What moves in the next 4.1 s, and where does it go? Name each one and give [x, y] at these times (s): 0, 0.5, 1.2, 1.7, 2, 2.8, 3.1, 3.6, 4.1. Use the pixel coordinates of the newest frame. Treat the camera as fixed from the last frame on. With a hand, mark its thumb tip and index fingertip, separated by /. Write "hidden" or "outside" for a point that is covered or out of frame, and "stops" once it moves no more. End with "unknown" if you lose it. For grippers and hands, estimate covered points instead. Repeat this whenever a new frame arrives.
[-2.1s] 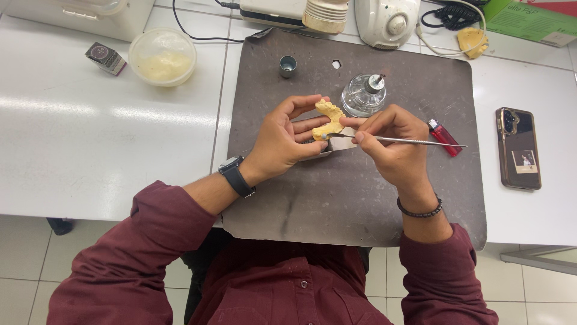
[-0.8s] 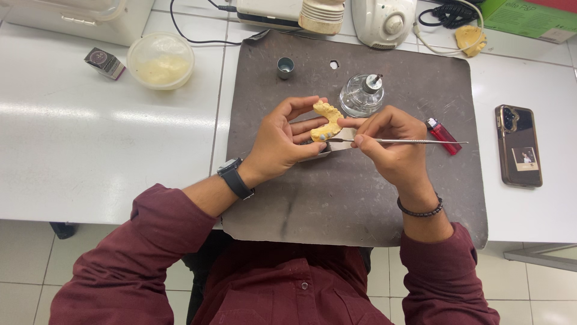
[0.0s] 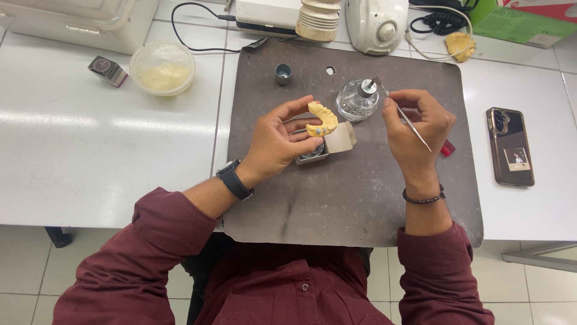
yellow dental arch model: [328, 119] [335, 123] [315, 108] [306, 104] [307, 105] [326, 118] stops
metal wax spatula: [403, 115] [404, 115] [405, 119] [355, 153] [353, 153] [393, 140] [389, 143] stops
left hand: [318, 141]/[313, 97] [320, 151]/[316, 106] [310, 128]/[296, 90] [305, 121]/[287, 84] [305, 121]/[287, 86] [322, 143]/[311, 101] stops
right hand: [388, 97]/[392, 94] [388, 97]/[392, 95] [384, 101]/[391, 101] [330, 146]/[339, 146] [329, 145]/[337, 146] [359, 127]/[373, 133] [355, 130]/[369, 138] [351, 131]/[365, 139] [352, 132]/[364, 138]

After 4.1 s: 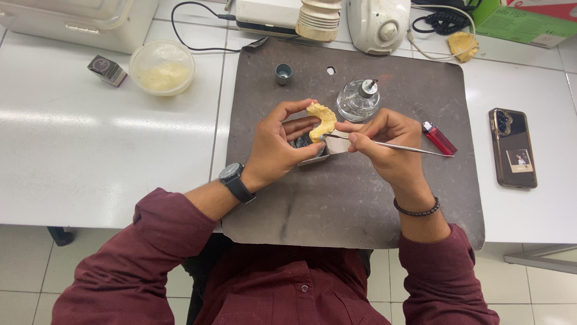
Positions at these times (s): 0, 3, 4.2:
yellow dental arch model: [327, 119] [316, 101] [312, 104]
metal wax spatula: [388, 145] [377, 151] [373, 154]
left hand: [320, 146]/[312, 102] [312, 128]/[296, 86] [307, 130]/[292, 89]
right hand: [352, 132]/[365, 139] outside [384, 157]/[383, 155]

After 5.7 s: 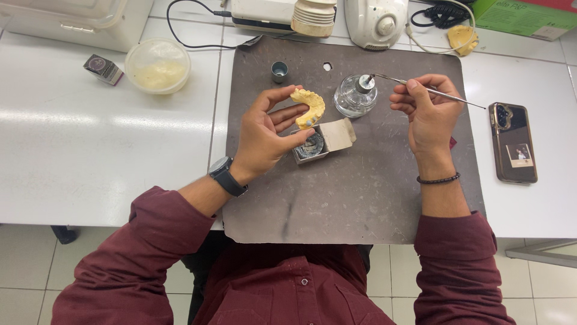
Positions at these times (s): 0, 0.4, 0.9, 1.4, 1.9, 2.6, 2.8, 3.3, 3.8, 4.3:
yellow dental arch model: [315, 106] [321, 111] [304, 97] [309, 104] [318, 106] [325, 113] stops
metal wax spatula: [429, 90] [428, 91] [380, 131] [359, 142] [397, 121] [386, 142] stops
left hand: [309, 133]/[295, 89] [313, 140]/[305, 97] [303, 117]/[283, 84] [310, 124]/[290, 88] [314, 129]/[299, 92] [317, 140]/[310, 97] stops
right hand: [412, 80]/[415, 80] [413, 80]/[414, 81] [352, 133]/[357, 127] [333, 140]/[339, 137] [368, 119]/[369, 110] [345, 129]/[357, 133] stops

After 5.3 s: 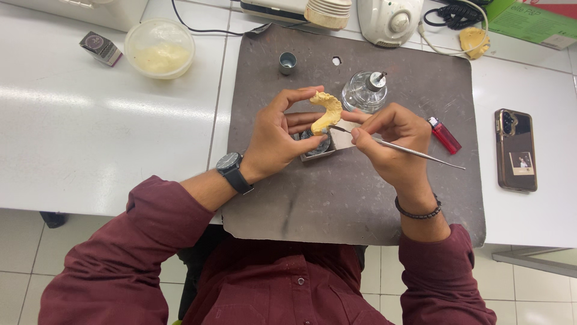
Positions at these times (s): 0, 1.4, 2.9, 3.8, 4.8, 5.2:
yellow dental arch model: [332, 110] [338, 121] [319, 104] [314, 99] [319, 102] [325, 112]
metal wax spatula: [398, 147] [375, 150] [416, 111] [412, 128] [403, 130] [390, 143]
left hand: [321, 138]/[315, 94] [324, 140]/[332, 98] [320, 125]/[309, 75] [315, 119]/[301, 73] [319, 123]/[305, 77] [320, 138]/[323, 83]
right hand: [356, 128]/[367, 132] [336, 136]/[355, 123] [399, 87]/[408, 92] [378, 109]/[384, 106] [369, 121]/[370, 118] [350, 135]/[362, 134]

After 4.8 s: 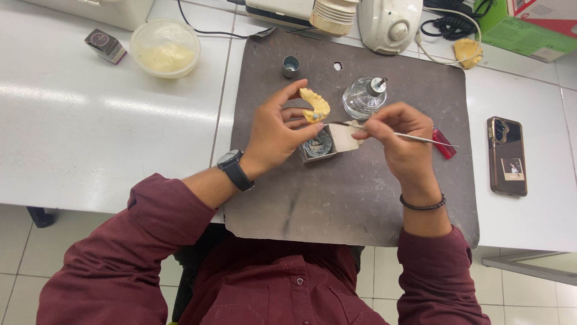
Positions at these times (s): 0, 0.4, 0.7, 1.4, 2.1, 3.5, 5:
yellow dental arch model: [319, 106] [326, 116] [325, 116] [324, 117] [324, 118] [325, 111] [324, 109]
metal wax spatula: [401, 135] [388, 147] [386, 152] [385, 152] [385, 152] [438, 121] [413, 117]
left hand: [319, 126]/[306, 81] [320, 141]/[324, 87] [319, 142]/[325, 88] [322, 141]/[324, 86] [320, 142]/[323, 87] [319, 132]/[314, 84] [317, 131]/[310, 81]
right hand: [368, 125]/[369, 122] [350, 138]/[361, 138] [345, 142]/[355, 141] [343, 141]/[353, 141] [345, 141]/[354, 140] [417, 97]/[422, 98] [399, 96]/[405, 98]

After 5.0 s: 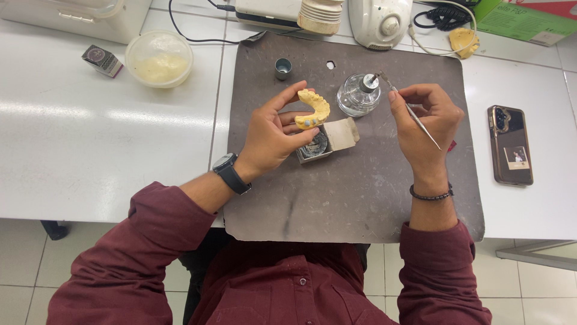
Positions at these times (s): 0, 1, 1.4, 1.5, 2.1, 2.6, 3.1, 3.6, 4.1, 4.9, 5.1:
yellow dental arch model: [319, 108] [308, 103] [309, 104] [311, 105] [317, 116] [317, 116] [317, 117] [317, 116] [318, 115] [330, 125] [324, 133]
metal wax spatula: [410, 111] [360, 150] [363, 146] [378, 140] [381, 150] [377, 151] [379, 151] [378, 152] [391, 146] [383, 131] [377, 134]
left hand: [314, 131]/[304, 81] [306, 121]/[290, 80] [307, 123]/[293, 81] [309, 124]/[295, 80] [317, 139]/[313, 91] [316, 139]/[313, 92] [316, 140]/[313, 93] [316, 141]/[313, 92] [314, 140]/[311, 91] [316, 132]/[319, 96] [314, 121]/[322, 113]
right hand: [394, 91]/[401, 92] [330, 142]/[338, 141] [335, 141]/[342, 141] [346, 131]/[354, 129] [340, 138]/[350, 140] [337, 140]/[346, 140] [338, 138]/[346, 140] [336, 140]/[345, 140] [358, 124]/[367, 128] [341, 126]/[347, 119] [334, 130]/[341, 122]

